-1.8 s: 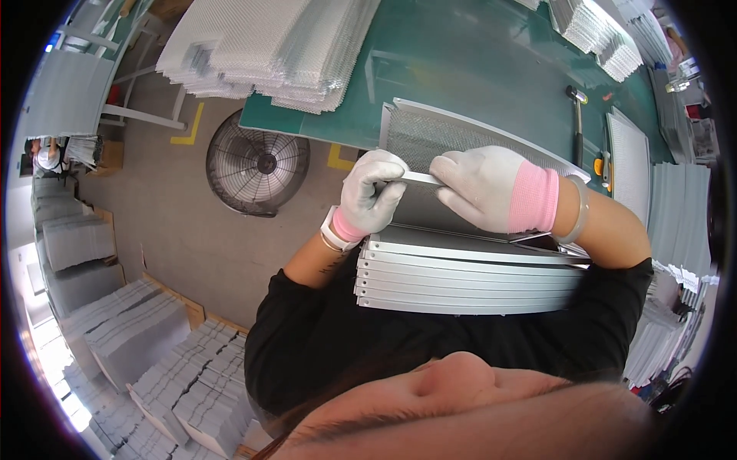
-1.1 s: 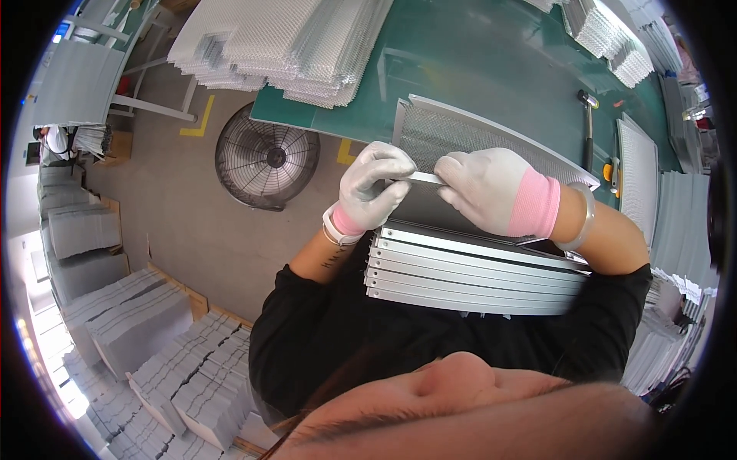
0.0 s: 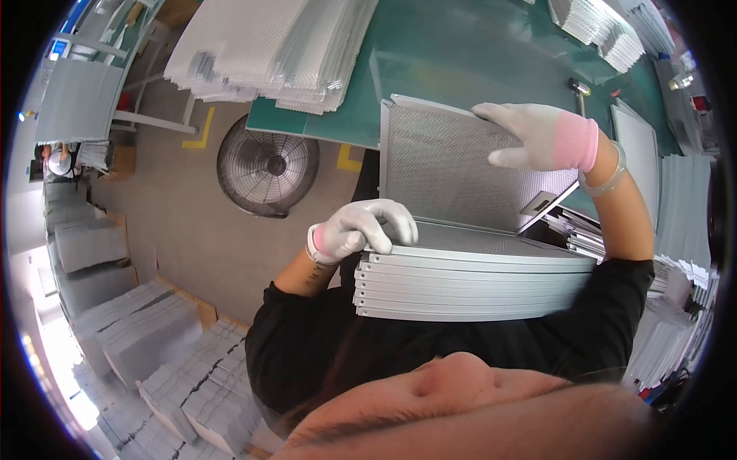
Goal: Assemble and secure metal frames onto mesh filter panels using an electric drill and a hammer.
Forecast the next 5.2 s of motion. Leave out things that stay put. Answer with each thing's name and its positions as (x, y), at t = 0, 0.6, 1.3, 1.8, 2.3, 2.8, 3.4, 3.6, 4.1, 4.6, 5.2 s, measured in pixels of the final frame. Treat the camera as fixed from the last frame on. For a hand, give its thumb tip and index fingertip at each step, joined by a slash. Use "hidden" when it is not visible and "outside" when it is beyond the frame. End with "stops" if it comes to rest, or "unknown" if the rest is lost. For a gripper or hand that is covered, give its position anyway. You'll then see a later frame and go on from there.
aluminum-framed mesh filter panel: (463, 167) (460, 189) (452, 201) (448, 201) (448, 202) (445, 200) (445, 205) (445, 205) (443, 202) (433, 204) (436, 206)
left hand: (348, 237)/(386, 254) (392, 151)/(380, 110) (398, 168)/(392, 146) (385, 170)/(390, 155) (385, 168)/(388, 153) (391, 172)/(376, 153) (378, 173)/(382, 153) (380, 173)/(381, 150) (385, 174)/(388, 132) (393, 177)/(415, 154) (385, 166)/(390, 144)
right hand: (497, 145)/(485, 113) (486, 167)/(488, 155) (460, 181)/(464, 169) (466, 188)/(464, 172) (465, 188)/(464, 172) (457, 182)/(466, 170) (453, 188)/(466, 177) (454, 187)/(466, 176) (452, 183)/(459, 170) (433, 180)/(446, 173) (435, 182)/(444, 170)

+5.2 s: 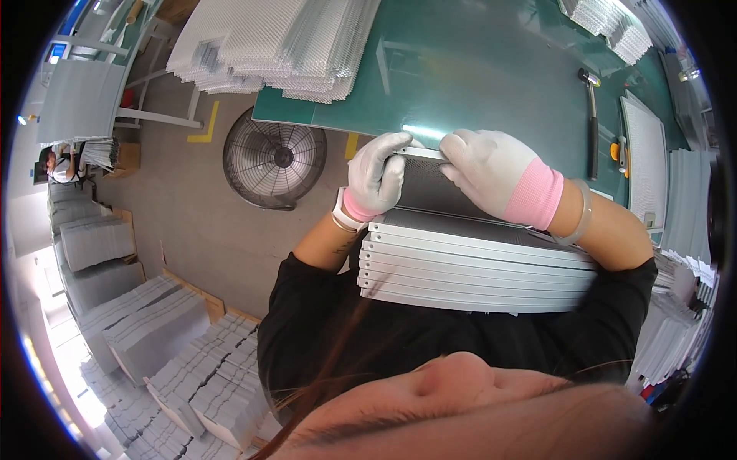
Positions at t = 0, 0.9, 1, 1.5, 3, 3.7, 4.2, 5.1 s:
aluminum-framed mesh filter panel: (449, 195) (438, 200) (436, 201) (468, 230) (486, 213) (498, 208) (509, 207) (561, 296)
stack of framed mesh filter panels: (472, 275) (472, 275) (472, 275) (472, 275) (488, 253) (502, 255) (504, 280) (620, 337)
left hand: (397, 154)/(402, 132) (400, 183)/(419, 156) (397, 192)/(412, 183) (326, 271)/(383, 274) (374, 201)/(434, 214) (360, 183)/(424, 168) (370, 182)/(429, 184) (349, 353)/(417, 324)
right hand: (449, 171)/(457, 159) (450, 187)/(448, 172) (446, 197)/(452, 183) (497, 272)/(460, 237) (617, 222)/(580, 206) (616, 215)/(577, 189) (609, 208)/(574, 201) (660, 256)/(603, 221)

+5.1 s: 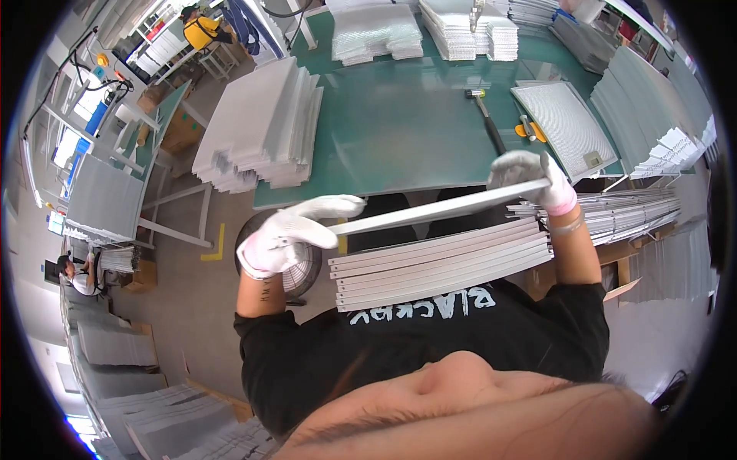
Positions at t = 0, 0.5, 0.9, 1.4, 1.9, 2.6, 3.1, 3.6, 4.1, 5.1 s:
aluminum-framed mesh filter panel: (443, 209) (392, 77) (391, 79) (378, 94) (391, 95) (380, 100) (384, 99) (388, 87) (383, 85) (385, 81)
black-handled hammer with yellow tip: (488, 122) (488, 122) (488, 122) (482, 116) (515, 110) (477, 114) (493, 116) (495, 133) stops
orange electric drill with gray screw feeder: (477, 11) (477, 11) (477, 11) (477, 11) (477, 11) (477, 11) (477, 11) (477, 11) outside outside
left hand: (295, 258)/(335, 245) (344, 135)/(360, 115) (445, 102)/(435, 84) (454, 85)/(438, 63) (447, 71)/(446, 61) (459, 67)/(452, 63) (470, 78)/(459, 64) (470, 78)/(462, 56) (471, 71)/(459, 67) (477, 71)/(466, 67)
right hand: (547, 146)/(490, 167) (444, 127)/(438, 92) (421, 134)/(406, 112) (476, 143)/(480, 118) (500, 117)/(504, 95) (473, 130)/(469, 122) (487, 127)/(480, 122) (495, 143)/(497, 131) outside outside

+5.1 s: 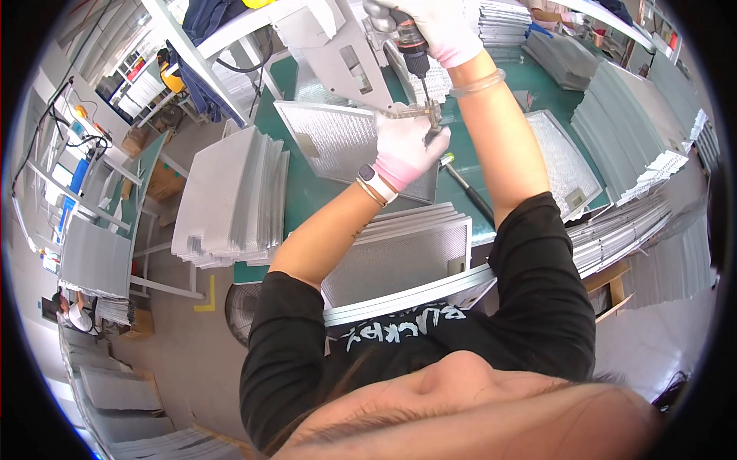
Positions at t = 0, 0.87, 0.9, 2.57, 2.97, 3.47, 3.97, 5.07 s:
aluminum-framed mesh filter panel: (351, 144) (356, 152) (356, 152) (356, 165) stops
stack of framed mesh filter panels: (403, 261) (403, 261) (403, 261) (399, 262) (396, 266) (409, 317) (401, 323) (408, 334)
orange electric drill with gray screw feeder: (374, 46) (363, 73) (362, 73) (432, 72) (421, 77) (386, 114) (349, 157) hidden
left hand: (446, 134)/(434, 129) (453, 141)/(444, 127) (452, 141)/(444, 128) (322, 214)/(325, 210) (292, 218)/(319, 212) (296, 324)/(325, 323) (292, 315)/(314, 320) (308, 344)/(330, 311)
right hand: outside (376, 5)/(356, 1) (378, 6)/(362, 2) outside outside unknown

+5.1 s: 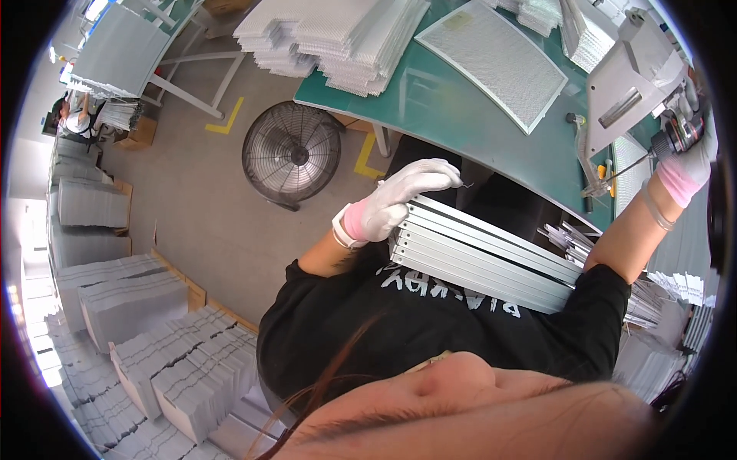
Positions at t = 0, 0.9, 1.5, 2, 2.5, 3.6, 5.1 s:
stack of framed mesh filter panels: (484, 255) (468, 240) stops
orange electric drill with gray screw feeder: hidden (555, 77) (534, 80) (525, 90) (530, 113) (564, 64) (530, 124)
left hand: (402, 213)/(449, 184) (413, 189)/(446, 190) (416, 192)/(437, 195) (422, 190)/(441, 190) (421, 189)/(444, 175) (416, 198)/(429, 205) (420, 200)/(446, 175)

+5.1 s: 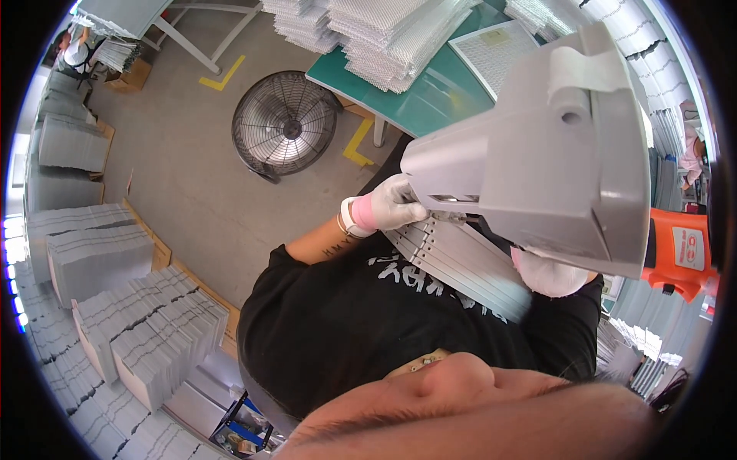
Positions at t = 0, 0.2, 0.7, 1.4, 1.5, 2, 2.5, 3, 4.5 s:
stack of framed mesh filter panels: (463, 262) (463, 262) (464, 265) (467, 264) (466, 264) (463, 264) (465, 266) (478, 259) (469, 265)
orange electric drill with gray screw feeder: (558, 184) (559, 168) (598, 158) (588, 164) (579, 165) (555, 164) (568, 148) (619, 123) (549, 179)
left hand: (421, 217)/(451, 195) (419, 214)/(445, 195) (427, 217)/(435, 204) (427, 217)/(453, 192) (426, 220)/(453, 191) (425, 222)/(452, 193) (423, 221)/(446, 206) (422, 228)/(433, 226) (427, 228)/(449, 199)
right hand: (598, 89)/(588, 48) (617, 152)/(613, 106) (679, 197)/(665, 201) (624, 177)/(629, 145) (607, 176)/(616, 148) (535, 181)/(584, 150) (641, 176)/(630, 127) (703, 169)/(688, 116) (626, 200)/(626, 142)

